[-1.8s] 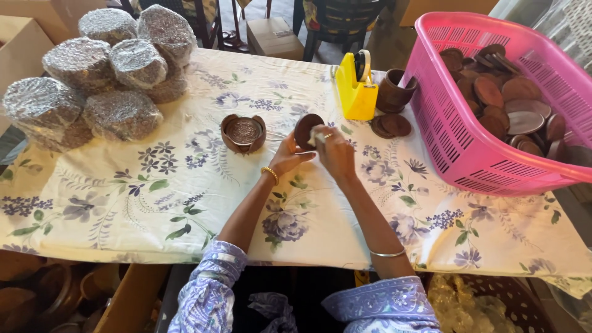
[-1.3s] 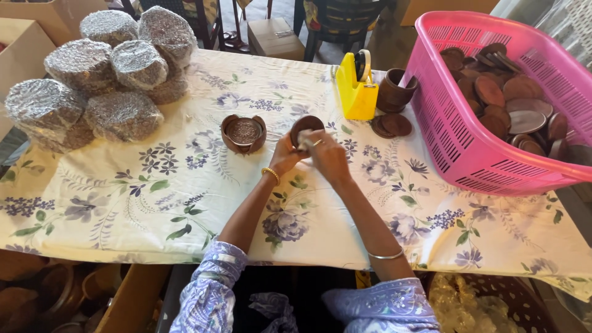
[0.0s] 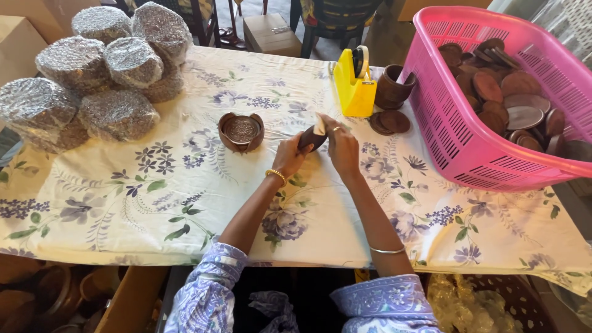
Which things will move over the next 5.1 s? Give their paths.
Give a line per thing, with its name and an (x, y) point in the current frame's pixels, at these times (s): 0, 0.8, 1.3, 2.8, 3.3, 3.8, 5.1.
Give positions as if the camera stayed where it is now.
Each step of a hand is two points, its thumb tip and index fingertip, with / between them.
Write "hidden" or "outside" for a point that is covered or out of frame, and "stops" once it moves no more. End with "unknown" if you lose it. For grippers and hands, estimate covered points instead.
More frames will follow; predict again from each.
dark brown wooden coaster: (312, 139) (305, 138) (294, 144) (308, 143) (312, 137) (312, 141) (294, 140)
beige folded cloth: (320, 125) (314, 129) (308, 128) (310, 133) (333, 132) (325, 133) (296, 124)
left hand: (312, 145)/(308, 138) (304, 146)/(309, 134) (303, 145)/(302, 137) (314, 147)/(309, 144) (314, 149)/(311, 140) (317, 151)/(310, 144) (280, 121)/(308, 120)
right hand: (328, 129)/(319, 110) (318, 136)/(308, 114) (301, 141)/(301, 123) (321, 142)/(310, 138) (327, 134)/(328, 122) (322, 133)/(316, 119) (297, 142)/(288, 128)

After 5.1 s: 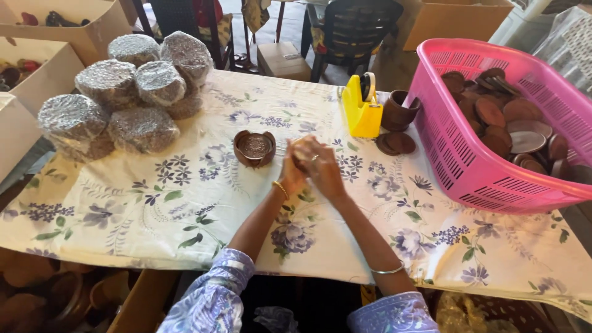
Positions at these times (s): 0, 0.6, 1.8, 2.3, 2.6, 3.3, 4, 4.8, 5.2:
dark brown wooden coaster: (300, 159) (307, 155) (305, 158) (311, 142) (301, 144) (305, 140) (315, 152) (301, 158) (317, 157)
beige folded cloth: (302, 143) (311, 139) (312, 140) (303, 146) (309, 150) (303, 147) (301, 149) (310, 154) (324, 147)
left hand: (286, 140)/(313, 140) (289, 137)/(315, 137) (293, 140)/(314, 142) (294, 140)/(311, 142) (285, 136)/(308, 139) (291, 138)/(309, 142) (307, 166)/(308, 160) (309, 171)/(310, 160) (320, 168)/(318, 160)
right hand: (302, 161)/(294, 147) (310, 157)/(304, 150) (309, 153)/(305, 140) (296, 163)/(295, 150) (308, 159)/(307, 144) (302, 163)/(299, 145) (301, 172)/(290, 154) (307, 155)/(301, 143) (325, 150)/(321, 137)

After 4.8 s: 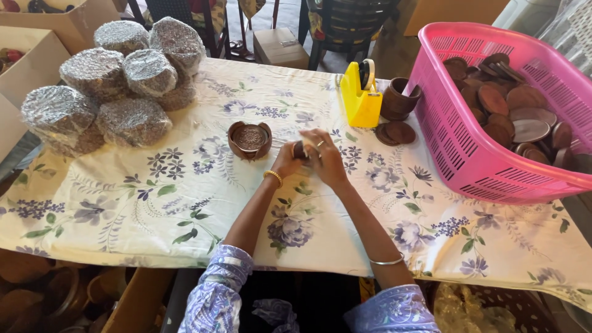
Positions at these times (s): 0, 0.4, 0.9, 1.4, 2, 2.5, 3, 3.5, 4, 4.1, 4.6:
dark brown wooden coaster: (301, 149) (316, 148) (319, 143) (306, 147) (303, 151) (316, 149) (319, 149) (309, 156) (317, 154) (326, 144) (318, 152)
beige folded cloth: (309, 145) (323, 138) (334, 144) (319, 144) (305, 143) (333, 143) (334, 141) (313, 140) (324, 142) (310, 146) (327, 140)
left hand: (308, 162)/(309, 152) (320, 159)/(318, 151) (321, 155)/(316, 151) (310, 158)/(307, 155) (308, 155)/(306, 155) (321, 164)/(320, 149) (321, 160)/(316, 159) (307, 161)/(308, 160) (320, 169)/(319, 164) (309, 168)/(311, 171) (324, 165)/(318, 165)
right hand: (306, 146)/(300, 133) (324, 141)/(320, 127) (333, 139)/(335, 130) (311, 143)/(308, 131) (305, 149)/(299, 135) (335, 136)/(326, 139) (332, 134)/(330, 128) (311, 147)/(308, 134) (329, 138)/(330, 130) (308, 152)/(308, 138) (330, 140)/(330, 127)

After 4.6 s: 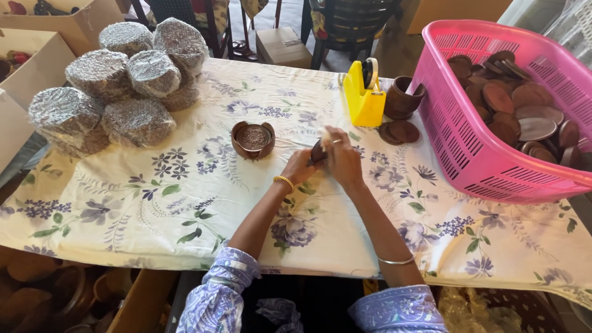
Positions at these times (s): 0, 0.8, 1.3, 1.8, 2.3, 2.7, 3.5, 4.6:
dark brown wooden coaster: (318, 151) (312, 158) (319, 153) (315, 150) (314, 148) (306, 149) (301, 142) (240, 135)
beige folded cloth: (327, 138) hidden (331, 141) (327, 137) (329, 136) (313, 135) (294, 145) (226, 185)
left hand: (324, 164)/(319, 163) (315, 167)/(314, 168) (316, 140)/(319, 147) (299, 131)/(318, 143) (314, 139)/(310, 126) (294, 129)/(305, 129) (275, 127)/(294, 125) (261, 130)/(252, 117)
right hand: (330, 138)/(330, 125) (312, 150)/(311, 137) (331, 140)/(333, 128) (322, 139)/(320, 125) (325, 145)/(323, 134) (302, 156)/(305, 136) (314, 147)/(316, 129) (317, 154)/(310, 142)

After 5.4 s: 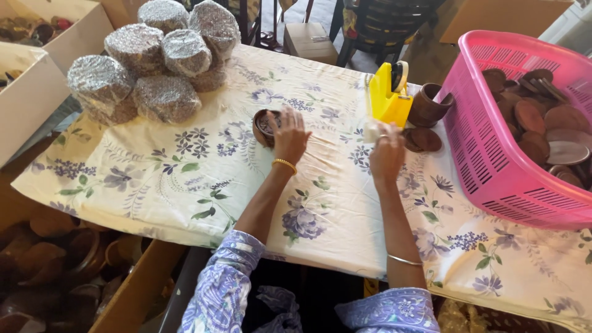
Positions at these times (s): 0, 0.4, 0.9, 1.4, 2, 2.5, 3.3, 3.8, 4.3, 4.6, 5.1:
beige folded cloth: (375, 130) (429, 144) (476, 147) (476, 147) (476, 147) (476, 147) (476, 147) (457, 153) (379, 135) (393, 149) (411, 138)
reddish-brown wooden coaster: (426, 140) (426, 140) (426, 140) (426, 140) (427, 134) (294, 120) (351, 146) (339, 133) (358, 144) (354, 141) (341, 154)
left hand: (312, 131)/(298, 111) (311, 128)/(311, 110) (311, 127)/(281, 99) (354, 160)/(358, 136) (350, 159)/(352, 148) (375, 187)/(379, 162) (342, 134)/(350, 135) (339, 144)/(334, 126) (337, 162)/(345, 148) (348, 157)/(351, 136) (344, 166)/(340, 161)
right hand: (375, 135)/(375, 125) (390, 149)/(417, 138) (372, 139)/(376, 134) (439, 146)/(454, 149) (401, 130)/(407, 127) (299, 136)/(295, 126) (367, 156)/(368, 151) (437, 159)/(449, 158) (347, 155)/(341, 139) (373, 154)/(377, 140) (364, 154)/(350, 140)

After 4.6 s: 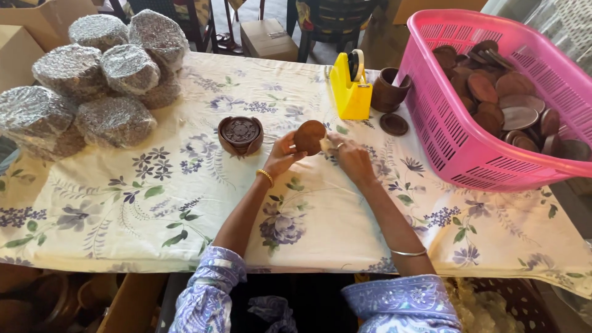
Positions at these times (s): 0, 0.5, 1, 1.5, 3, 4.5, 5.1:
beige folded cloth: (328, 144) (312, 137) (301, 144) (314, 142) (296, 141) (322, 141) (322, 142)
reddish-brown wooden coaster: (310, 137) (301, 152) (306, 157) (307, 149) (302, 153) (315, 145) (314, 144)
left hand: (307, 154)/(307, 133) (305, 163)/(302, 159) (307, 167)/(302, 158) (307, 165)/(306, 156) (307, 161)/(308, 151) (310, 157)/(306, 152) (308, 154)/(303, 153)
right hand: (330, 148)/(331, 133) (319, 150)/(301, 138) (312, 152)/(303, 134) (322, 147)/(322, 127) (319, 149)/(314, 130) (330, 144)/(330, 127) (330, 142)/(330, 128)

